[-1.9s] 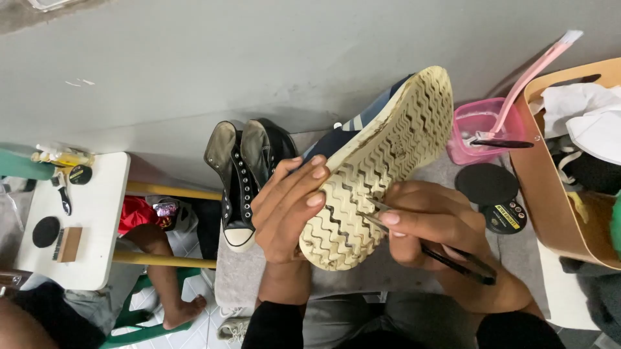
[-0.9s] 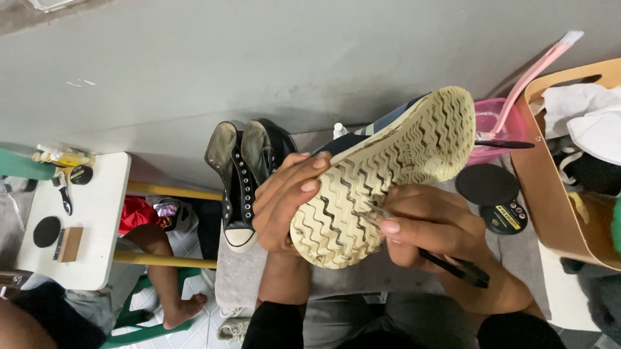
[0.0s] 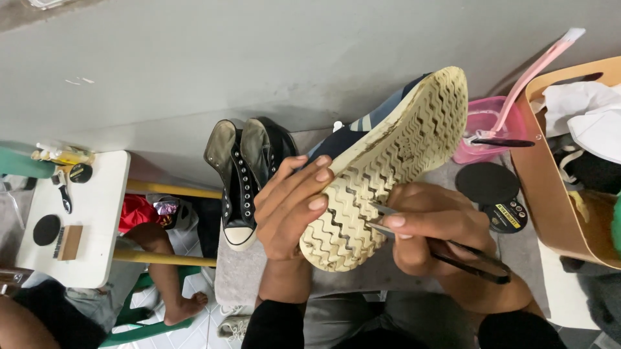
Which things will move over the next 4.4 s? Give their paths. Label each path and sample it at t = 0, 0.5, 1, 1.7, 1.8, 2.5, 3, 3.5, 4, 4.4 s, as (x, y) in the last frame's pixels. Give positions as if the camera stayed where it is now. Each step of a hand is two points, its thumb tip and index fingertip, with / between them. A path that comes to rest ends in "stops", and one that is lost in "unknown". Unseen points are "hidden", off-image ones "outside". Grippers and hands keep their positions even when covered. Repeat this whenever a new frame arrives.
blue sneaker with cream zigzag sole: (384, 162) (378, 147) (386, 146) (387, 147) (382, 146) (378, 144) stops
left hand: (315, 223)/(331, 200) (325, 226)/(336, 203) (323, 222)/(332, 202) (323, 227)/(330, 207) (323, 226)/(333, 207) (334, 225)/(335, 200) (331, 228)/(332, 204) (335, 235)/(338, 213) (333, 231)/(336, 210) (327, 231)/(329, 215)
right hand: (400, 219)/(388, 220) (409, 202)/(397, 204) (403, 215)/(392, 221) (408, 219)/(397, 223) (401, 217)/(391, 224) (408, 203)/(401, 201) (408, 203)/(394, 207) (399, 214)/(389, 211) (408, 217)/(400, 217) (404, 216)/(398, 215)

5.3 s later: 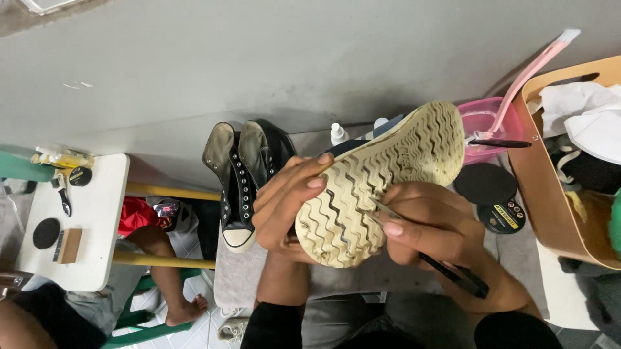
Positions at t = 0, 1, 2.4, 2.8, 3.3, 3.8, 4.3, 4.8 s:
blue sneaker with cream zigzag sole: (379, 173) (371, 170) (368, 173) (366, 172) (364, 172) (363, 175) (353, 212) (355, 204)
black-handled thread snips: (431, 256) (422, 223) (417, 226) (418, 224) (415, 218) (425, 209) (439, 199) (469, 230)
left hand: (318, 211)/(333, 186) (335, 220)/(327, 172) (357, 257)/(313, 176) (333, 232)/(323, 174) (327, 226)/(323, 173) (318, 225)/(321, 172) (324, 269)/(312, 193) (329, 260)/(308, 177)
right hand: (386, 230)/(378, 228) (380, 209)/(376, 206) (367, 213)/(377, 217) (366, 215)/(377, 222) (365, 204)/(366, 213) (377, 199)/(379, 210) (396, 179)/(409, 179) (418, 225)/(406, 223)

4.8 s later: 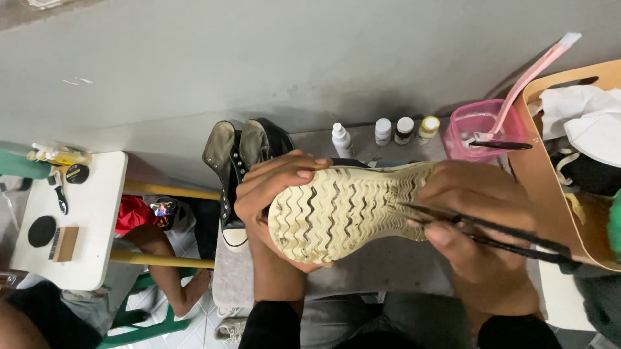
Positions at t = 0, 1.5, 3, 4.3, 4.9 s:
blue sneaker with cream zigzag sole: (359, 204) (373, 177) (363, 172) (346, 154) (349, 160)
black-handled thread snips: (475, 231) (413, 271) (415, 247) stops
left hand: (332, 260)/(312, 176) (293, 220)/(303, 202) (302, 237)/(316, 206) (305, 228)/(307, 227) (299, 230)/(298, 234)
right hand: (425, 225)/(411, 223) (360, 249)/(373, 253) (362, 230)/(377, 248) (369, 227)/(364, 236) (366, 234)/(368, 246)

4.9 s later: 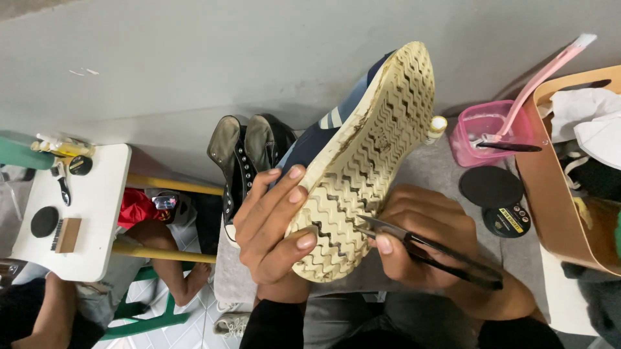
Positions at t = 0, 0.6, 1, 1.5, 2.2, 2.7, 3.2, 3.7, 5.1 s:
black-handled thread snips: (427, 250) (423, 239) (424, 247) (422, 244) (421, 249) (417, 251) (418, 250) (428, 227) (429, 225)
left hand: (308, 228)/(308, 232) (307, 241)/(319, 231) (303, 241)/(313, 235) (312, 248)/(321, 230) (308, 244)/(312, 228) (313, 218)/(321, 221) (313, 247)/(325, 232) (319, 244)/(328, 231) (312, 247)/(327, 230)
right hand: (378, 234)/(378, 246) (378, 213)/(372, 230) (374, 225)/(377, 240) (379, 217)/(373, 229) (375, 226)/(372, 235) (377, 224)/(385, 230) (372, 226)/(374, 233) (379, 211)/(382, 225) (380, 213)/(387, 233)

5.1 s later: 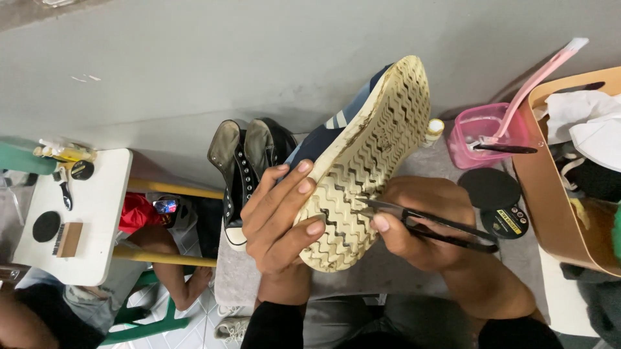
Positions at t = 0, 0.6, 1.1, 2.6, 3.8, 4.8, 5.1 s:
blue sneaker with cream zigzag sole: (366, 158) (365, 159) (368, 162) (352, 193) (348, 177) stops
black-handled thread snips: (425, 223) (422, 231) (422, 229) (406, 201) (384, 187) stops
left hand: (311, 245)/(326, 229) (305, 237)/(312, 219) (318, 241)/(321, 219) (329, 228)/(347, 152) (341, 216)/(356, 142) (341, 218)/(350, 136) (343, 216)/(350, 136)
right hand: (377, 212)/(385, 232) (369, 217)/(378, 234) (376, 208)/(379, 227) (381, 194)/(394, 204) (356, 182)/(368, 189) stops

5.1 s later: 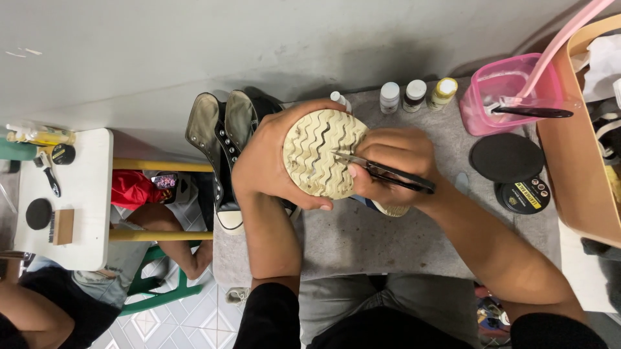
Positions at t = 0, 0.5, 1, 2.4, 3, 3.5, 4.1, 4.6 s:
black-handled thread snips: (384, 172) (386, 167) (385, 171) (390, 164) (393, 148) (399, 154) (403, 174) (404, 178)
left hand: (334, 204)/(339, 108) (335, 205)/(337, 107) (337, 202)/(337, 107) (342, 204)/(336, 109) (350, 211)/(335, 114) (351, 216)/(337, 116) stops
right hand: (350, 165)/(362, 167) (349, 164)/(363, 168) (350, 162)/(364, 168) (353, 159)/(383, 176) (357, 155)/(385, 172) (356, 148)/(377, 177) (370, 153)/(373, 181) (372, 159)/(379, 185)

